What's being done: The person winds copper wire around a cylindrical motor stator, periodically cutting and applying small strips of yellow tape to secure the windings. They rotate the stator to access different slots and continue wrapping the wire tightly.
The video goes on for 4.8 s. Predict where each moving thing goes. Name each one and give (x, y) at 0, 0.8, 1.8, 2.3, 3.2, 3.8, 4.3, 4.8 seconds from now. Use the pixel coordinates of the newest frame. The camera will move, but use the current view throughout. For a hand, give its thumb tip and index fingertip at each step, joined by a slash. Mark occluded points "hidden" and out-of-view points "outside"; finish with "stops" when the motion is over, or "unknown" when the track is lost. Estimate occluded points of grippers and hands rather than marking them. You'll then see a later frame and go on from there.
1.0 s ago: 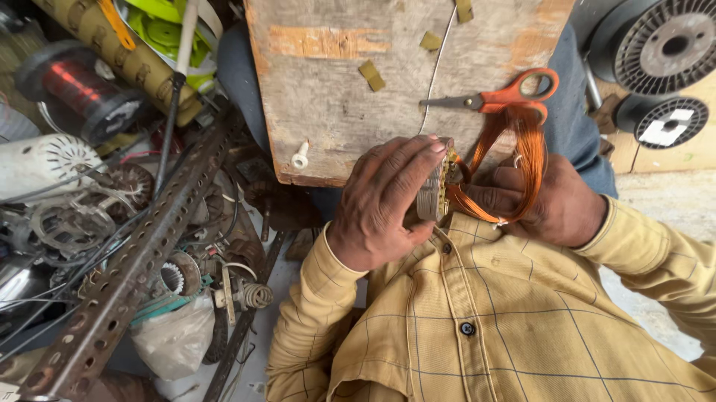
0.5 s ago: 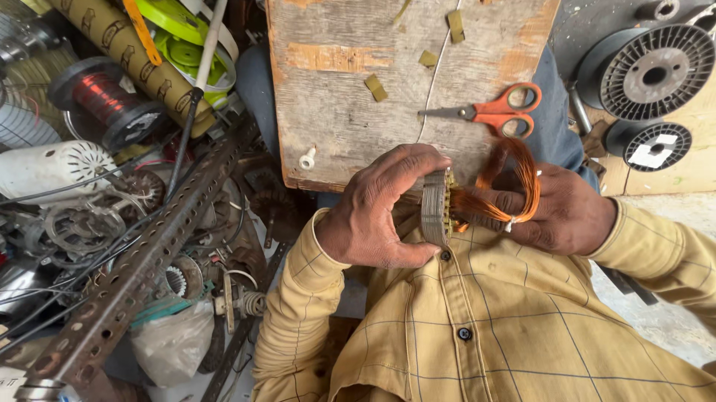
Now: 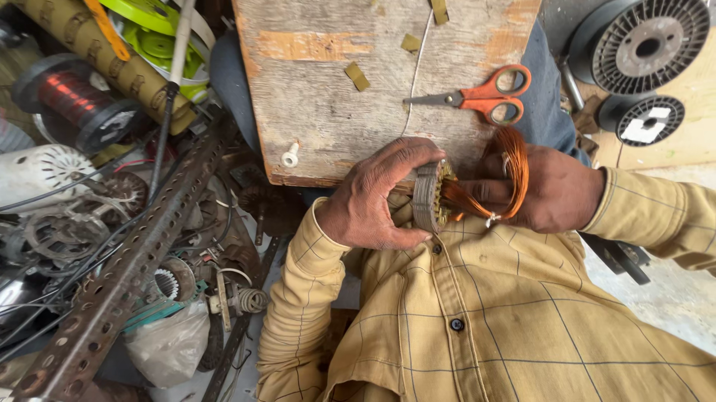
copper wire coil: (494, 181) (500, 173) (496, 171) (501, 172) (491, 186) (488, 192) (492, 195) (490, 188)
left hand: (423, 238)/(440, 154) (432, 230)/(440, 146) (432, 229)/(447, 142) (436, 232)/(447, 144) (422, 237)/(417, 151) (413, 205)/(419, 189) (424, 201)/(420, 189) (422, 206)/(421, 193)
right hand: (492, 211)/(456, 188) (472, 207)/(468, 194) (462, 176)/(473, 164) (479, 195)/(469, 174) (495, 225)/(468, 210) (478, 219)/(456, 208) (492, 205)/(468, 195) (495, 211)/(473, 203)

